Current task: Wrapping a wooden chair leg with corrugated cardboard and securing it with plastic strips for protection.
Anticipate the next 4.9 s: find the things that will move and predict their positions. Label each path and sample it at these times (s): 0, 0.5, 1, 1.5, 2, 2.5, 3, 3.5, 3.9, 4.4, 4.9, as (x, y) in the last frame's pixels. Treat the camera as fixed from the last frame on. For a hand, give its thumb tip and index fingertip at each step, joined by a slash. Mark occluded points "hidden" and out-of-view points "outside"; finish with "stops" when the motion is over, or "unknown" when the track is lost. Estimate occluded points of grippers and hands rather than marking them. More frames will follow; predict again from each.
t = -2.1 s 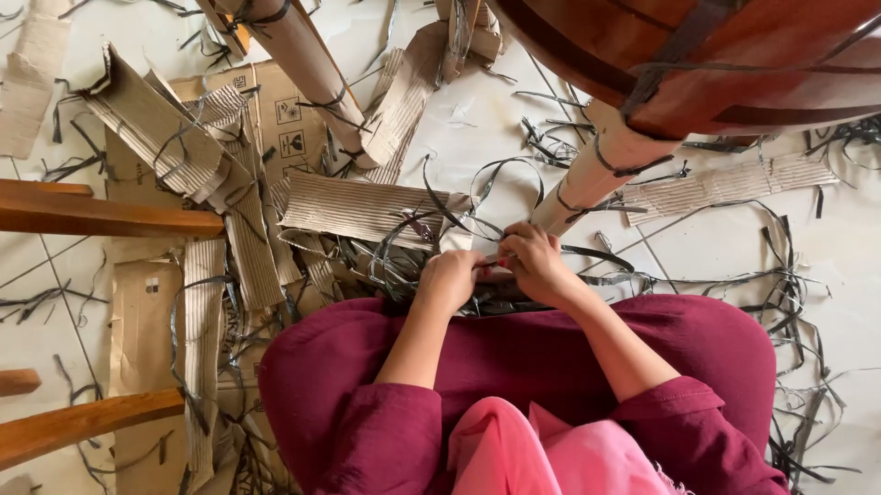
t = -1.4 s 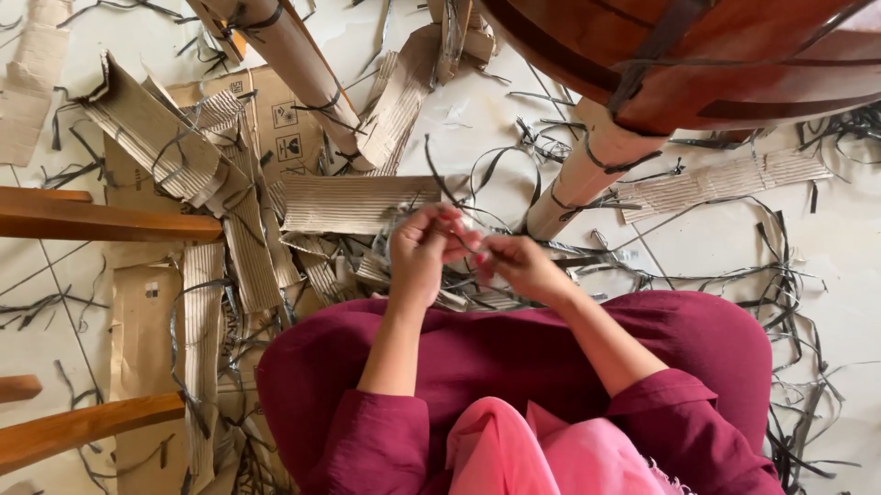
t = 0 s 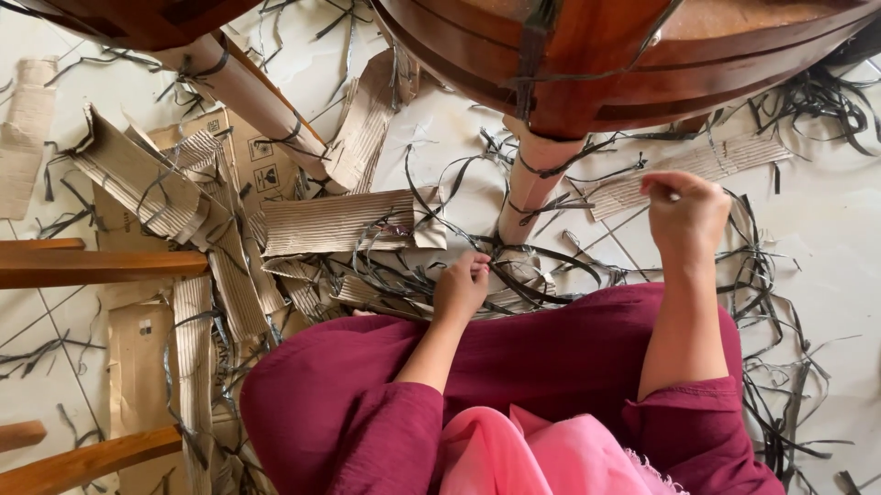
black plastic strip: (544, 254) (542, 256) (513, 258) (529, 254) (519, 250) (503, 253) (526, 268) (521, 250) (528, 254) (524, 242) (530, 239)
left hand: (480, 270)/(485, 261) (487, 213)/(468, 170) (485, 250)/(483, 247) (524, 261)/(527, 258) (519, 256)/(523, 253) (498, 244)/(501, 238) (528, 263)/(526, 260) (496, 261)/(506, 261) (512, 269)/(518, 269) (508, 250)/(512, 256) (531, 246)/(525, 247)
right hand: (658, 185)/(646, 175) (585, 164)/(582, 159) (554, 218)/(553, 224) (542, 266)/(536, 265) (531, 253)/(523, 239) (513, 257)/(505, 264) (535, 274)/(528, 270) (553, 237)/(547, 238) (555, 229)/(550, 233) stops

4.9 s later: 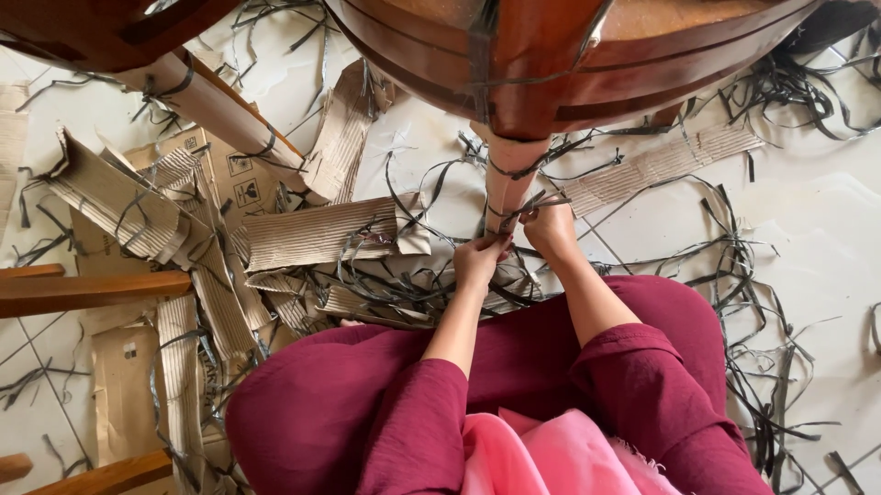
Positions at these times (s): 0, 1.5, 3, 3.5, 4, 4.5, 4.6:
black plastic strip: (507, 231) (506, 237) (506, 238) (507, 239) (501, 229) (486, 248) (490, 255)
left hand: (508, 238)/(503, 239) (505, 235)/(494, 235) (501, 247)/(501, 235) (494, 243)/(492, 240) (487, 239)/(486, 241) (486, 267)/(482, 262) (492, 291)/(496, 283)
right hand: (528, 220)/(525, 224) (512, 242)/(511, 235) (510, 232)/(510, 234) (517, 236)/(517, 231) (523, 216)/(519, 218) (474, 236)/(513, 204) (469, 235)/(495, 214)

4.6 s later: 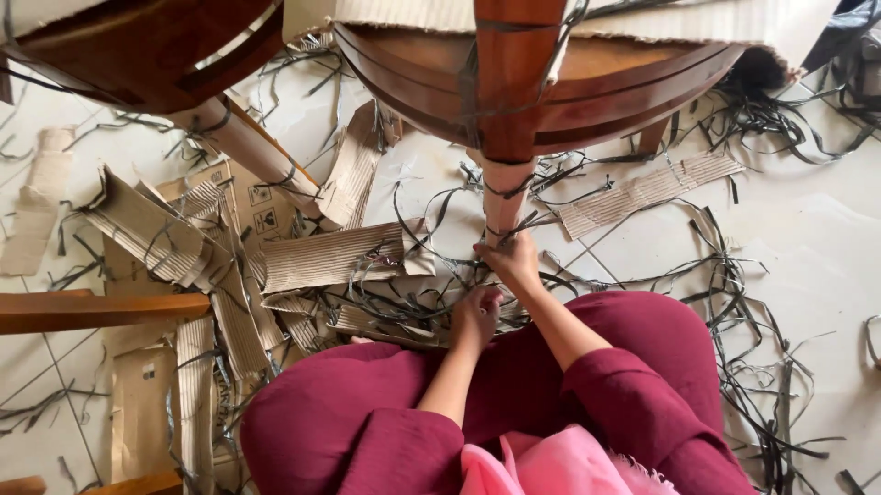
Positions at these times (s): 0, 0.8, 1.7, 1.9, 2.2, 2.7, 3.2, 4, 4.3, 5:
wooden chair with cardboard-covered seat: (530, 80) (530, 80) (530, 80) (476, 29) (444, 42) (491, 59) (564, 69) (574, 90) (591, 84) (612, 63)
black plastic strip: (494, 269) (504, 270) (431, 138) stops
left hand: (496, 304)/(501, 297) (496, 314)/(504, 306) (513, 289)/(460, 264) (519, 281)/(451, 268) (480, 248)/(432, 217) (469, 230)/(427, 209) (487, 222)/(432, 189) (496, 233)/(463, 196) (497, 214)/(466, 174) (481, 169)/(461, 126)
right hand: (474, 251)/(500, 233) (496, 244)/(509, 238) (569, 220)/(573, 220) (629, 162)/(667, 142) (627, 136)/(657, 109) (641, 162)/(660, 151) (642, 194)/(673, 179) (711, 212)/(693, 211) (685, 230)/(691, 231) (633, 239)/(667, 237)

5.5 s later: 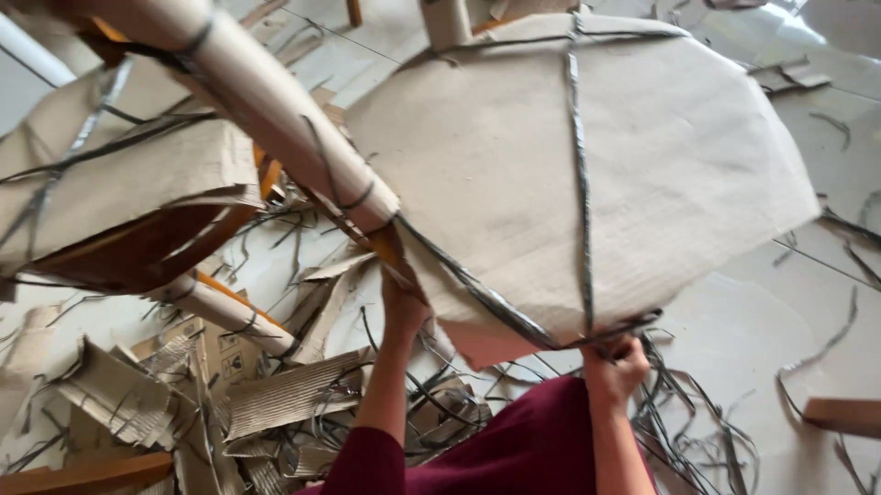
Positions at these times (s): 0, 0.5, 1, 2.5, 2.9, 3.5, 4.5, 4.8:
wooden chair with cardboard-covered seat: (564, 186) (621, 168) (610, 169) (549, 178) stops
long black plastic strip: hidden hidden hidden (401, 428) (391, 426) (399, 391) (423, 371) (462, 452)
left hand: (440, 276)/(418, 240) (442, 258)/(424, 224) (431, 350)/(412, 317) (429, 468)/(437, 447) (331, 429)/(338, 416) (358, 412)/(367, 384) (424, 464)/(423, 415) (431, 478)/(434, 436)
right hand: (585, 339)/(609, 357) (591, 326)/(613, 342) (555, 322)/(571, 330) (411, 415)/(414, 385) (472, 391)/(473, 381) (413, 350)/(393, 363) (433, 353)/(440, 352) (388, 385)/(373, 376)

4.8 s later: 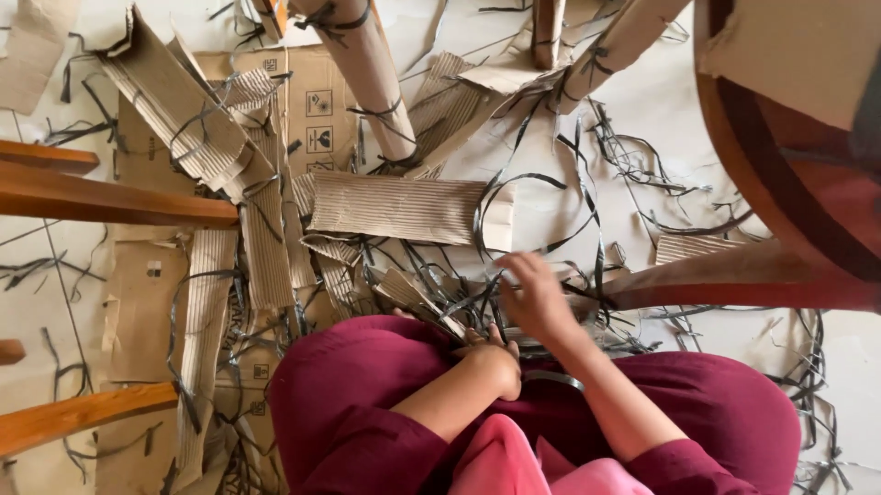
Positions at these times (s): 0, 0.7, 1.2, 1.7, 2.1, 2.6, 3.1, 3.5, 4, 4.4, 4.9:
curved corrugated cardboard piece: (410, 210) (397, 207) (421, 221) (562, 183) (640, 245) (652, 180) (671, 156) (659, 157) (654, 241) (647, 247) (726, 289)
long black plastic strip: (544, 374) (567, 388) (563, 382) (541, 351) (615, 331) (627, 326) (639, 338) (609, 318) (612, 330) (602, 312) (679, 340)
left hand: (502, 384)/(509, 342) (515, 396)/(509, 343) (534, 413)/(514, 368) (519, 325)/(525, 300) (595, 340)/(609, 306) (569, 330)/(583, 316) (561, 335)/(537, 279) (582, 349)/(580, 301) (578, 336)/(578, 297) (590, 322)/(597, 295) (685, 382)/(693, 339)
right hand: (504, 279)/(495, 263) (475, 246)/(476, 241) (521, 263)/(524, 260) (563, 258)/(562, 267) (660, 277)/(653, 286) (677, 276)/(677, 286) (680, 260)/(678, 276) (655, 266)/(654, 269) (645, 287)/(638, 284) (645, 290)/(653, 285) (691, 358)/(663, 367)

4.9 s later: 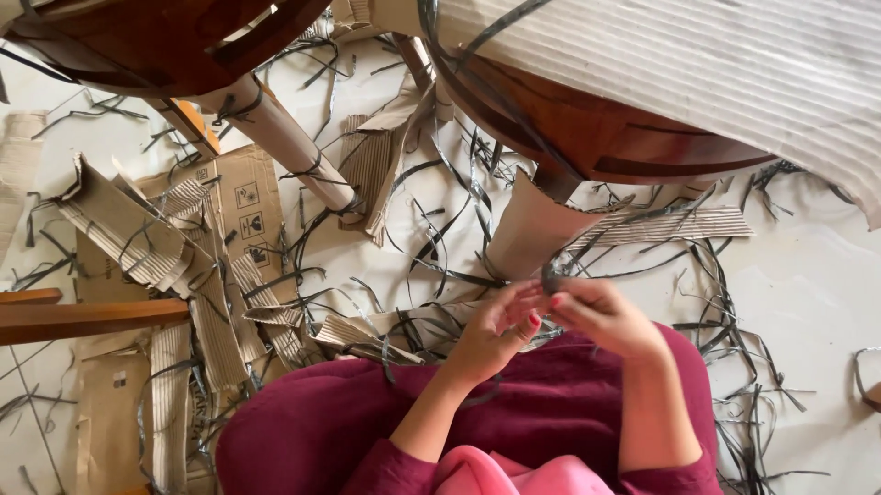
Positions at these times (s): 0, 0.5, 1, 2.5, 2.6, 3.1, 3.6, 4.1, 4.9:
long black plastic strip: (540, 286) (485, 282) (493, 278) (521, 311) (521, 310) (515, 315) (530, 295) (544, 257) (607, 276)
left hand: (545, 316)/(551, 282) (463, 271)/(477, 279) (478, 276)/(477, 269) (502, 319)/(497, 356) (502, 319)/(496, 355) (514, 320)/(507, 357) (507, 323)/(510, 334) (523, 323)/(506, 286) (518, 315)/(519, 299)
right hand: (559, 298)/(544, 314) (519, 303)/(510, 303) (520, 295)/(508, 270) (547, 302)/(556, 311) (554, 305)/(552, 299) (520, 322)/(500, 299) (562, 272)/(551, 285) (577, 275)/(581, 299) (700, 271)/(680, 281)

